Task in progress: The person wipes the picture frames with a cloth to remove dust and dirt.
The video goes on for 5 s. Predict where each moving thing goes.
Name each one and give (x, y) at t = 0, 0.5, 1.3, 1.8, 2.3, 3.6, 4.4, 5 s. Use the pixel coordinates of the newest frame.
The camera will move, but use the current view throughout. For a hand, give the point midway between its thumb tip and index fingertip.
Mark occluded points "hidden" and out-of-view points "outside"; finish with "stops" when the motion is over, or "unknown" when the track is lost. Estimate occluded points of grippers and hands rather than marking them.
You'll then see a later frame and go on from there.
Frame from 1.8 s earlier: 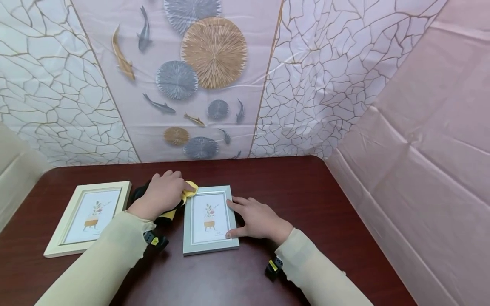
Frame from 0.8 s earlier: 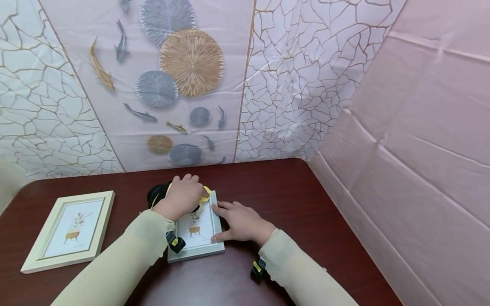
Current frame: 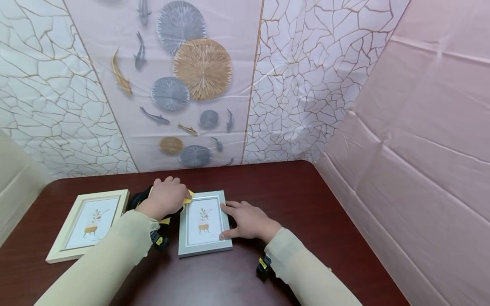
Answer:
yellow and black cleaning cloth: (162, 207) (173, 211) (184, 199) (174, 202) (163, 208) (160, 224) (162, 238) (162, 251)
left hand: (193, 198) (197, 196) (217, 196) (204, 196) (190, 199) (187, 205) (187, 216) (186, 226)

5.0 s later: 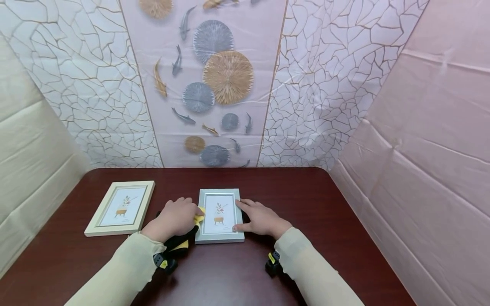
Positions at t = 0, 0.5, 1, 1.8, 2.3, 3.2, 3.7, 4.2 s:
yellow and black cleaning cloth: (181, 237) (182, 246) (181, 257) (179, 253) (185, 233) (179, 245) (178, 262) (177, 263)
left hand: (203, 216) (202, 224) (202, 236) (201, 230) (204, 212) (200, 224) (200, 239) (201, 239)

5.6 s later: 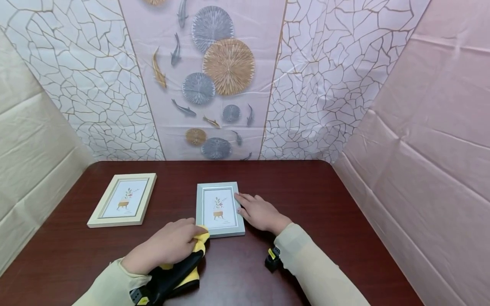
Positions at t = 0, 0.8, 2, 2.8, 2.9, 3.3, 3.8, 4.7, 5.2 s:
yellow and black cleaning cloth: (184, 263) (208, 261) (186, 265) (228, 263) (228, 264) (225, 261) (219, 264) (258, 236) (258, 244)
left hand: (208, 236) (230, 233) (208, 237) (240, 239) (241, 237) (226, 214) (213, 208) stops

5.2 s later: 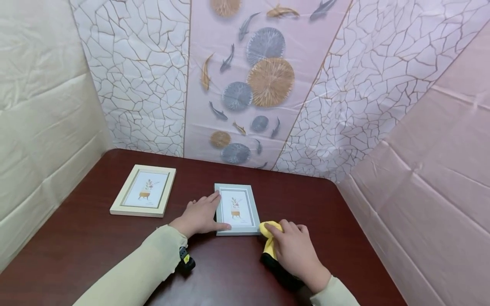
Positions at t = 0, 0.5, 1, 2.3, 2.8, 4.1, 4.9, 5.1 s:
yellow and black cleaning cloth: (276, 251) (277, 247) (272, 230) (266, 204) (265, 207) (272, 244) (264, 214) (262, 210)
right hand: (275, 231) (272, 227) (266, 216) (257, 191) (257, 194) (266, 228) (259, 200) (257, 195)

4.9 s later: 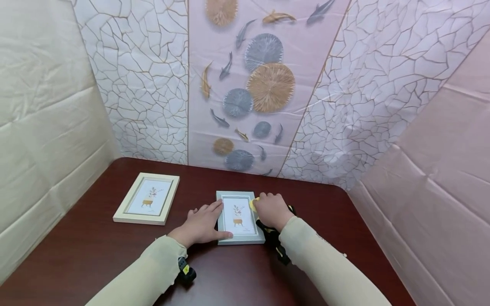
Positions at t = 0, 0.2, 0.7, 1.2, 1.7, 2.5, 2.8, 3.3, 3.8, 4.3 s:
yellow and black cleaning cloth: (268, 223) (266, 218) (271, 235) (275, 257) (275, 252) (267, 215) (266, 214) (259, 212) (272, 224) (279, 262)
right hand: (263, 208) (261, 203) (263, 215) (269, 239) (269, 231) (261, 198) (259, 198) (249, 197) (267, 202) (277, 234)

